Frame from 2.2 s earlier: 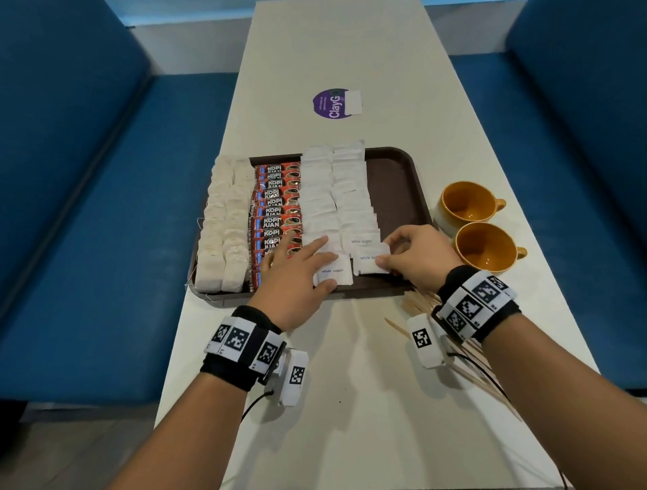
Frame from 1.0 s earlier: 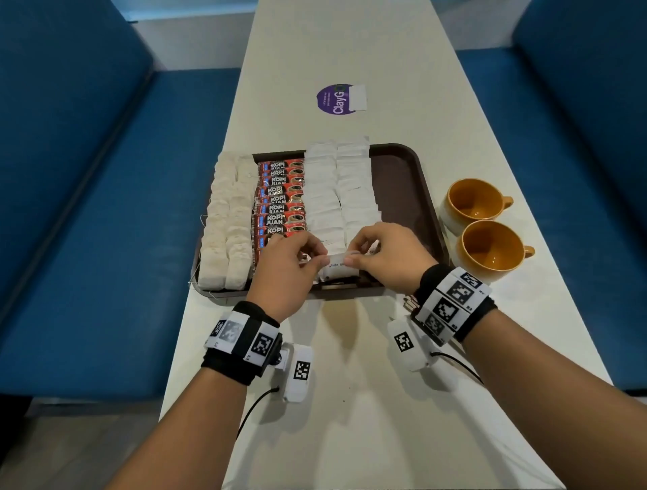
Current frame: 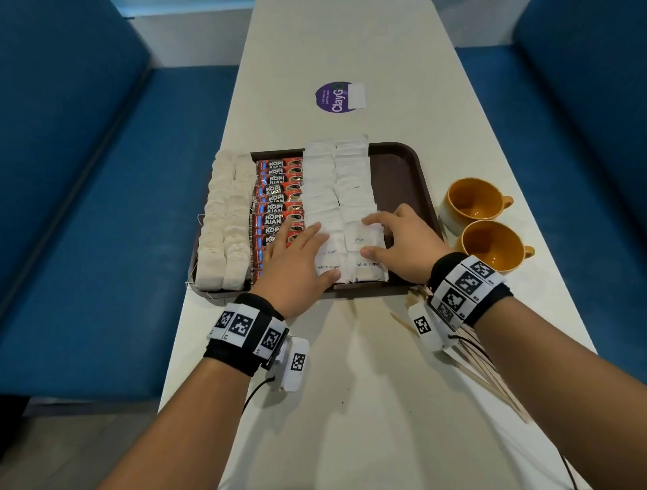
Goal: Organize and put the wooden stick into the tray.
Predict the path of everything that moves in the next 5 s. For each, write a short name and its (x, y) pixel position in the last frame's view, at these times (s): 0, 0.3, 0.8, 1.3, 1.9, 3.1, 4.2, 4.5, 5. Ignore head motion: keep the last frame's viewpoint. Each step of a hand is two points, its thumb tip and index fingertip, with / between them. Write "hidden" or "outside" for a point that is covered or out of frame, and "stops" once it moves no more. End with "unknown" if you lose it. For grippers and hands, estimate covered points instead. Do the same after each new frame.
bundle of wooden stir sticks: (467, 352) (467, 352) (479, 344) (486, 345) (443, 357) (422, 341) (386, 298) (356, 273) (356, 273)
single wooden stir stick: hidden hidden hidden hidden hidden hidden hidden (341, 378) (375, 345)
left hand: (338, 267)/(327, 229) (339, 264)/(330, 229) (432, 336)/(449, 278) (446, 349)/(492, 300) (414, 360)/(427, 328) (413, 362)/(420, 333) (436, 315)/(416, 289) (399, 294)/(404, 298) (400, 284)/(397, 292)
right hand: (361, 247)/(365, 216) (362, 245)/(366, 216) (473, 328)/(487, 285) (477, 385)/(501, 332) (460, 382)/(455, 349) (430, 364)/(420, 333) (344, 270)/(360, 285) (368, 312)/(370, 203) (385, 266)/(379, 252)

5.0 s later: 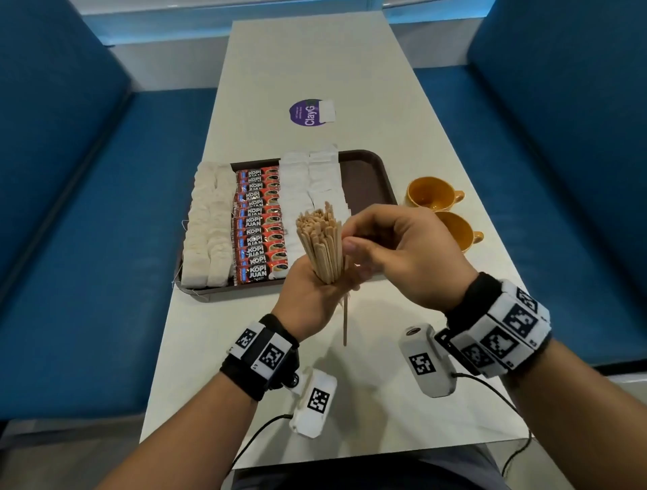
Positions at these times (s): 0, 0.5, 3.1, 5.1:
bundle of wooden stir sticks: (327, 258) (328, 256) (341, 248) hidden
single wooden stir stick: (346, 318) (342, 319) hidden (365, 308)
left hand: (364, 265)/(362, 271) (368, 268)/(373, 259) (347, 290)/(354, 284) (337, 306)/(334, 310)
right hand: (347, 244)/(341, 233) (347, 256)/(347, 227) (308, 276)/(312, 263) unknown

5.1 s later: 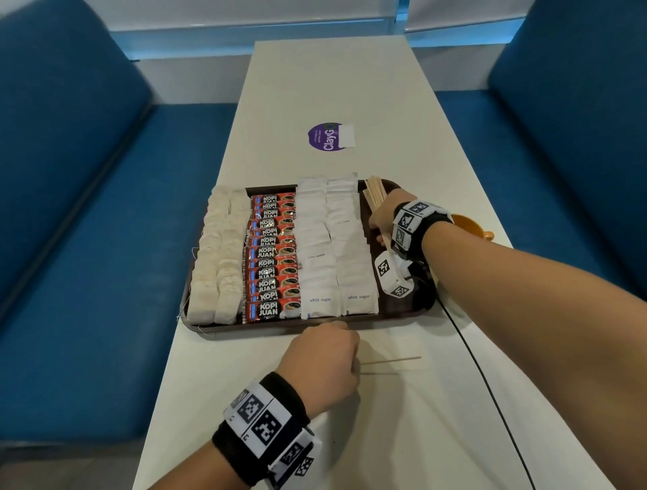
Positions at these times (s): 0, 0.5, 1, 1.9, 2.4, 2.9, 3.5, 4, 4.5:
single wooden stir stick: (384, 361) (376, 342) (335, 245) hidden hidden hidden hidden hidden hidden
left hand: (353, 356)/(350, 360) (344, 353)/(344, 355) (331, 249)/(327, 243) (378, 236)/(383, 225) (372, 244)/(378, 229) (373, 249)/(375, 228) (372, 254)/(388, 255) (364, 258)/(378, 269) (392, 279)/(384, 277)

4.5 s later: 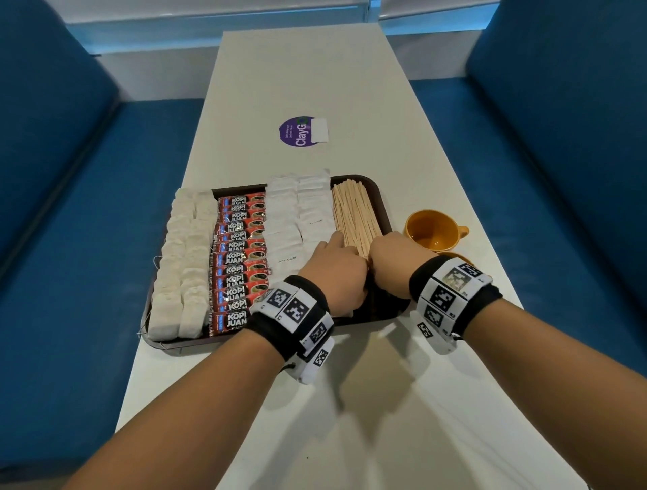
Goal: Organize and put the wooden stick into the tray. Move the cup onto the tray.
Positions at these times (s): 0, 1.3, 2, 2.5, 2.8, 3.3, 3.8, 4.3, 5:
bundle of wooden stir sticks: (356, 221) (354, 223) (336, 159) stops
brown tray of sachets: (274, 257) (274, 257) (275, 260) (275, 243) (273, 214) (264, 188) stops
orange cup: (432, 232) (432, 232) (432, 232) (432, 232) (432, 232) (432, 232) (432, 232) (438, 230) (419, 189)
orange cup: (458, 259) (458, 259) (458, 259) (458, 259) (458, 259) (458, 259) (458, 259) (485, 271) (488, 239)
left hand: (365, 281)/(357, 278) (326, 250)/(331, 224) (185, 356)/(196, 345) (187, 320)/(191, 318) (191, 277)/(191, 276) (187, 244)/(189, 244) (276, 202)/(281, 200) (428, 253)/(442, 243) (414, 195)/(414, 196)
right hand: (377, 265)/(382, 267) (361, 255)/(356, 235) (367, 321)/(360, 306) (361, 295)/(349, 290) (352, 257)/(342, 255) (339, 226)/(328, 227) (391, 205)/(382, 202) (443, 320)/(457, 257) (440, 284)/(454, 231)

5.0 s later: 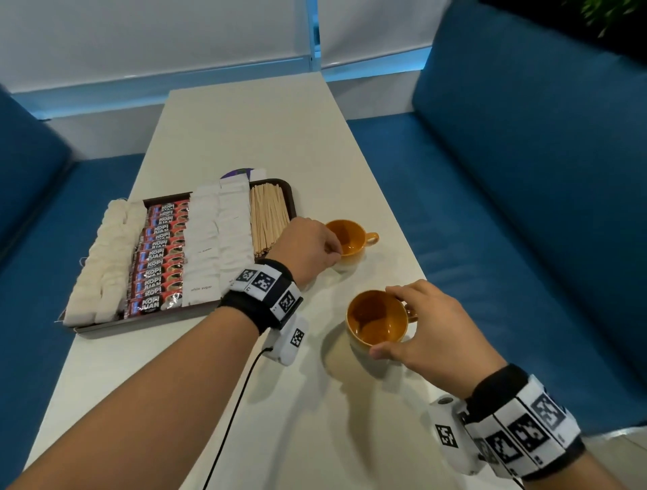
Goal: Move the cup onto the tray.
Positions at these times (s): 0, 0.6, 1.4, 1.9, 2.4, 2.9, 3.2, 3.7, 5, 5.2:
orange cup: (345, 242) (322, 192) (313, 178) (305, 172) stops
orange cup: (377, 321) (374, 315) (372, 314) (353, 282) (329, 229) (317, 206) (317, 203) (314, 199) stops
left hand: (340, 249)/(342, 249) (311, 195)/(317, 197) (310, 182)/(312, 173) (335, 310)/(347, 298) (318, 238)/(319, 233) (309, 216)/(300, 196) (310, 213)/(291, 175) (312, 210)/(302, 181) (309, 204)/(296, 183) (312, 204)/(302, 183)
right hand: (365, 354)/(380, 287) (357, 349)/(370, 284) (355, 350)/(368, 284) (340, 317)/(355, 261) (334, 245)/(347, 215) (324, 218)/(335, 197) (318, 220)/(338, 171) (311, 219)/(325, 168) (336, 197)/(343, 172) (335, 200)/(337, 163)

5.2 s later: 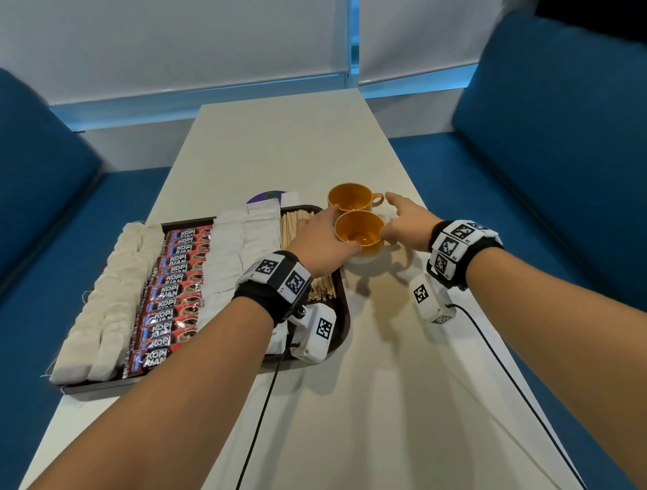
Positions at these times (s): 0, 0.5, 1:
left hand: (359, 243)/(346, 214) (360, 242)/(342, 205) (360, 241)/(339, 202)

